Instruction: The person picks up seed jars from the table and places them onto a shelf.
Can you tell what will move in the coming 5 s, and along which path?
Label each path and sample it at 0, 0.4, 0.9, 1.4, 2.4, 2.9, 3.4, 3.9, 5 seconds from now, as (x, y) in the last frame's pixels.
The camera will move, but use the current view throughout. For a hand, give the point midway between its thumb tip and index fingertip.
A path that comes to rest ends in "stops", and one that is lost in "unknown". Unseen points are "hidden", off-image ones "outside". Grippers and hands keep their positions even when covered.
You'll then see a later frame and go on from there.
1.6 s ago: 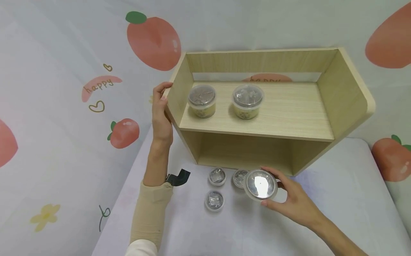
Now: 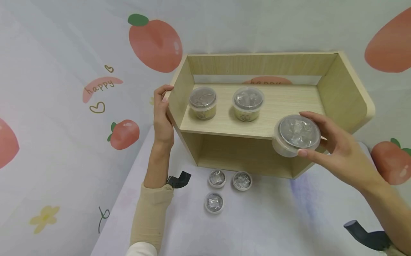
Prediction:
clear seed jar with yellow label: (296, 136) (301, 121) (299, 111) (295, 105) stops
left hand: (166, 93) (166, 94) (166, 93) (167, 94) (167, 94) (167, 93) (167, 93) (163, 89) (163, 118)
right hand: (301, 135) (305, 118) (303, 105) (300, 97) (298, 97) (306, 94) (320, 101) (334, 101) (384, 90)

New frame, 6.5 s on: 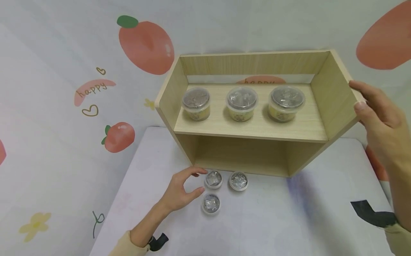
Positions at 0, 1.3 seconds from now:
left hand: (203, 182) (210, 203)

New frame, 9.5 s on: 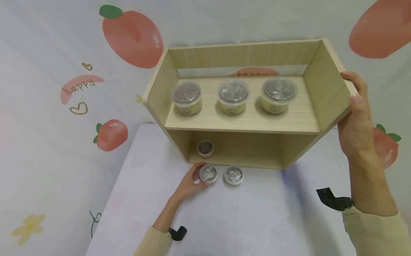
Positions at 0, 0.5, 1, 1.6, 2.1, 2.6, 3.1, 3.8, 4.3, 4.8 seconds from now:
small seed jar with foil lid: (208, 174) (208, 175) (208, 174) (208, 175) (210, 174) (214, 169) (217, 163) (227, 150) (232, 146) (236, 147)
left hand: (205, 174) (208, 175) (209, 175) (209, 175) (212, 174) (215, 169) (218, 163) (228, 149) (234, 145) (238, 145)

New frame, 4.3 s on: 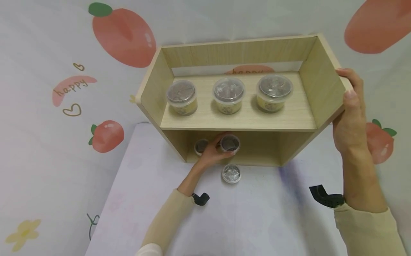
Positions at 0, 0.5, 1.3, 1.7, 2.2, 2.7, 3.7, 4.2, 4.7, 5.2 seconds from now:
left hand: (231, 143) (235, 143) (232, 145) (232, 145) (226, 147) (222, 154) (228, 171) (233, 174) (234, 175) (237, 175)

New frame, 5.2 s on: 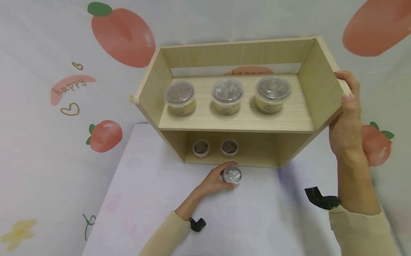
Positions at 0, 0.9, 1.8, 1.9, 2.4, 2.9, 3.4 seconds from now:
small seed jar with foil lid: (232, 176) (250, 166) (260, 154) (260, 153) (262, 151) stops
left hand: (235, 176) (253, 167) (263, 153) (264, 152) (266, 149) (264, 147) (264, 146)

